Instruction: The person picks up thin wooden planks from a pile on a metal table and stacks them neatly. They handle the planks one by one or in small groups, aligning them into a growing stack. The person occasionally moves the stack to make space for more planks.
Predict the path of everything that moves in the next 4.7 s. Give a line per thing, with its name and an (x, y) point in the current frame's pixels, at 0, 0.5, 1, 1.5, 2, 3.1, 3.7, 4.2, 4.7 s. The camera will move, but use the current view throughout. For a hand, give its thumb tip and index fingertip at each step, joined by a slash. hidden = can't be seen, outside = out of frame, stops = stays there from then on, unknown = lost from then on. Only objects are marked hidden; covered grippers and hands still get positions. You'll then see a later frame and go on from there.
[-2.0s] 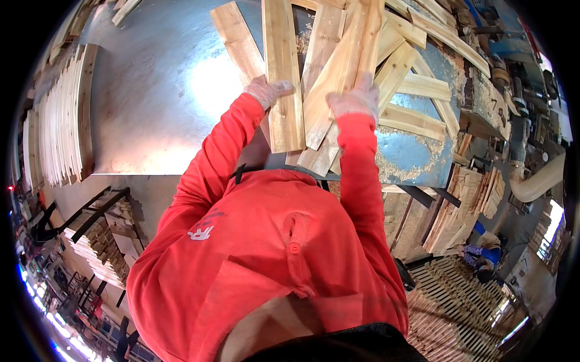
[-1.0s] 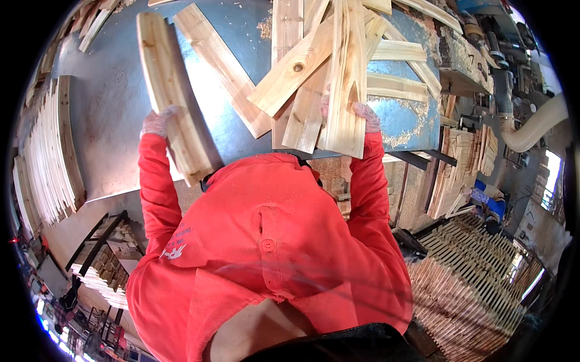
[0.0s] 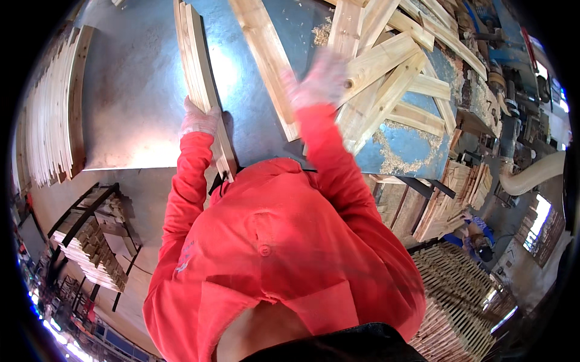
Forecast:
pine plank with dark streaks: (199, 91) (188, 87) (184, 70) (178, 62) (175, 64) hidden hidden hidden hidden
pale grained plank: (208, 91) (199, 85) (194, 71) hidden hidden hidden hidden hidden hidden
plank with a large knot: (364, 74) (257, 66) (199, 72) hidden hidden hidden hidden hidden hidden
pinkish pine plank: (267, 59) (267, 59) (267, 59) (191, 67) hidden hidden hidden hidden hidden
pinkish pine plank: (343, 43) (343, 43) (343, 43) (343, 43) (251, 70) (191, 77) hidden hidden hidden
pale pine plank: (374, 25) (374, 25) (374, 25) (374, 25) (374, 25) (201, 82) hidden hidden hidden
pale pine plank: (362, 107) (362, 107) (362, 107) (362, 107) (362, 107) (362, 107) (377, 142) (342, 97) (195, 73)
left hand: (217, 108)/(183, 98) (198, 97)/(171, 84) (205, 99)/(169, 88) (207, 113)/(168, 88) (203, 110)/(165, 88) (204, 115)/(168, 90) (186, 121)/(158, 93) (188, 119)/(154, 99) (194, 127)/(158, 104)
right hand: (285, 70)/(330, 51) (248, 80)/(264, 60) (234, 78)/(259, 64) (211, 69)/(233, 46) (251, 57)/(256, 59) (210, 110)/(208, 102) (385, 179)/(364, 135) (336, 101)/(327, 87) (256, 39)/(267, 15)

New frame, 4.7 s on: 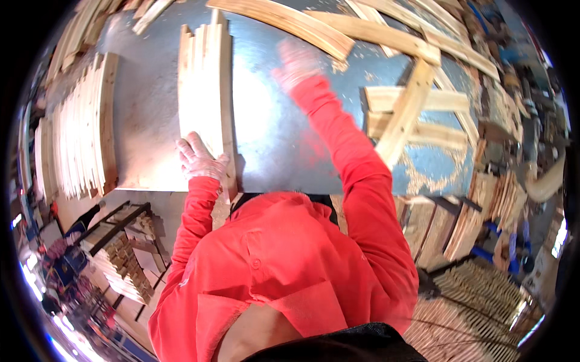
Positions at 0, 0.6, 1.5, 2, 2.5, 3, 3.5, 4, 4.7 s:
yellowish knotted plank: (405, 113) (405, 113) (414, 106) (369, 110) (243, 96) (235, 93) (240, 113) (232, 122) hidden
golden pine plank: (285, 23) (230, 82) (208, 127) stops
tan pine plank: (372, 33) (372, 33) (293, 87) (232, 84) (228, 104) (228, 104) hidden hidden hidden
pair of pine planks: (424, 132) (424, 132) (424, 132) (424, 132) (412, 132) (404, 98) (369, 86) (304, 103) (260, 108)
bundle of pine planks: (204, 104) (203, 95) (194, 97) (202, 102) (191, 131) stops
left hand: (224, 155)/(189, 134) (225, 145)/(184, 128) (273, 129)/(265, 117) (236, 138)/(216, 116) (252, 147)/(240, 130) (245, 152)/(231, 136) (249, 154)/(238, 137) (251, 157)/(237, 143) (194, 235)/(204, 213)
right hand: (276, 70)/(283, 45) (232, 174)/(241, 157) (370, 104)/(402, 104) (358, 116)/(365, 103) (392, 145)/(406, 110) (409, 120)/(405, 82) (372, 57)/(351, 65) (314, 97)/(311, 97) (266, 72)/(266, 61)

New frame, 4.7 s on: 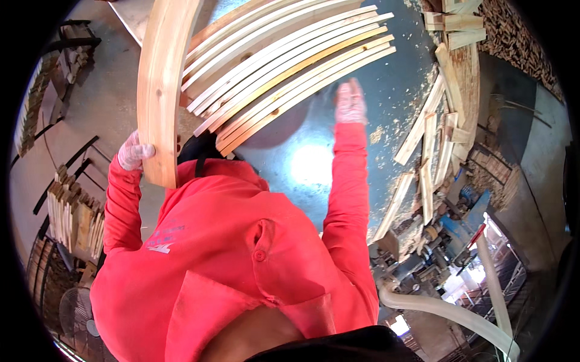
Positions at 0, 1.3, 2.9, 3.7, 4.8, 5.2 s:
golden pine plank: (290, 74) (165, 54) hidden hidden hidden hidden
pinkish knotted plank: (163, 86) (78, 160) hidden hidden hidden hidden
bundle of pine planks: (276, 68) (276, 68) (276, 68) (276, 68) (239, 35) (280, 48)
left hand: (150, 152)/(170, 130) (88, 159)/(86, 154) unknown
right hand: (343, 87)/(351, 79) (283, 88)/(291, 73) unknown

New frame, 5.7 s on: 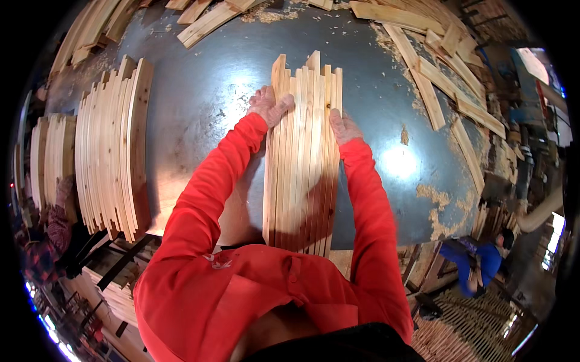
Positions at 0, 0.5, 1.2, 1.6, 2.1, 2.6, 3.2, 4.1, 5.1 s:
bundle of pine planks: (304, 154) (417, 7) (285, 188) (244, 194) (134, 186) (129, 179) (81, 178) (69, 184) hidden
pinkish pine plank: (417, 77) (417, 77) (417, 77) (417, 77) (417, 77) (417, 77) (417, 77) (417, 77) (403, 86)
left hand: (287, 102)/(274, 94) outside (239, 169)/(249, 169) (225, 186)/(221, 176) (149, 197)/(146, 188) (148, 201)/(144, 193) (95, 191)/(89, 192) (122, 156)/(106, 146) (385, 25)/(380, 1)
right hand: (336, 112)/(332, 111) (493, 50)/(451, 1) (297, 178)/(312, 146) (267, 184)/(284, 150) (184, 195)/(203, 164) (181, 204)/(201, 170) (121, 205)/(121, 171) (247, 176)/(254, 160) (469, 111)/(465, 112)

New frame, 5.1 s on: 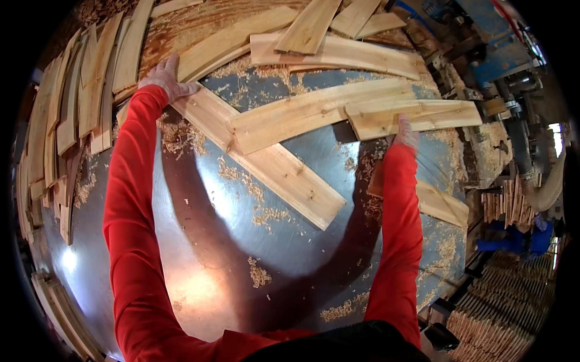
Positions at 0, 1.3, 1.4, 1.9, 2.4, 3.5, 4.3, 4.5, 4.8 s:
pinkish pine plank: (258, 158) (347, 289) stops
yellowish knotted plank: (412, 118) (407, 83) (407, 83) (407, 83) hidden hidden hidden hidden hidden
yellowish grained plank: (310, 23) (310, 23) (317, 37) (236, 128) outside (266, 221) (237, 220) (259, 213) (271, 277)
yellowish pine plank: (358, 14) (357, 12) (350, 15) (336, 123) (312, 327) hidden hidden hidden hidden
thin pale plank: hidden hidden hidden hidden hidden (428, 307) (414, 275) (421, 286) hidden
left hand: (187, 88)/(167, 56) (317, 99)/(286, 63) (313, 94)/(294, 63) (232, 214)/(239, 156) outside (264, 235)/(223, 217) (247, 230)/(217, 216) (241, 235)/(231, 226) (267, 293)/(276, 273)
right hand: (400, 114)/(398, 115) (346, 20)/(381, 35) (330, 28)/(370, 33) (338, 168)/(344, 139) (346, 289)/(312, 291) (422, 305)/(424, 304) (401, 285)/(400, 282) (423, 289)/(423, 284) (433, 274)/(446, 256)

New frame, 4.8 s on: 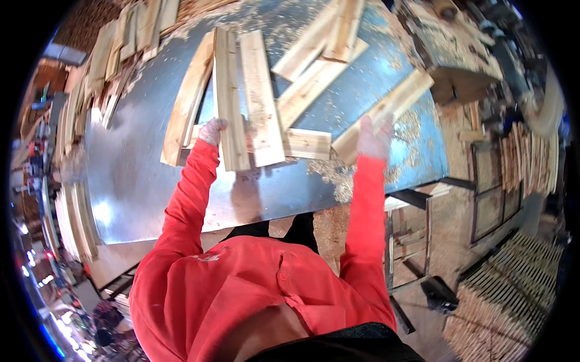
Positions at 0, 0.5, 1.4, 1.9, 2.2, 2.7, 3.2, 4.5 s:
tan pine planks: (188, 95) (199, 81) (171, 147) (158, 154) stops
yellowish grained plank: (230, 100) (201, 71) (174, 140) hidden hidden hidden hidden hidden
tan pine plank: hidden hidden (308, 8) (303, 31) (266, 84) (231, 87) (226, 74) (214, 74)
pale pine plank: hidden hidden outside outside outside (248, 32) (235, 79) (229, 78)
tan knotted plank: hidden hidden hidden hidden hidden outside (330, 13) (243, 94)
pinkish pine plank: (306, 45) (306, 45) (306, 45) (306, 45) (306, 45) (306, 45) (306, 45) (305, 62)
left hand: (228, 120)/(242, 115) (200, 116)/(185, 97) (183, 182)/(157, 172) (178, 140)/(160, 121) (235, 121)/(261, 124) (218, 122)/(247, 123) (237, 127)/(242, 126) (248, 115)/(245, 113)
right hand: (372, 120)/(398, 121) (262, 121)/(281, 89) (215, 86)/(224, 72) (276, 68)/(277, 54) (249, 97)/(243, 85) (259, 75)/(276, 75) (351, 26)/(346, 2) (294, 53)/(325, 35)

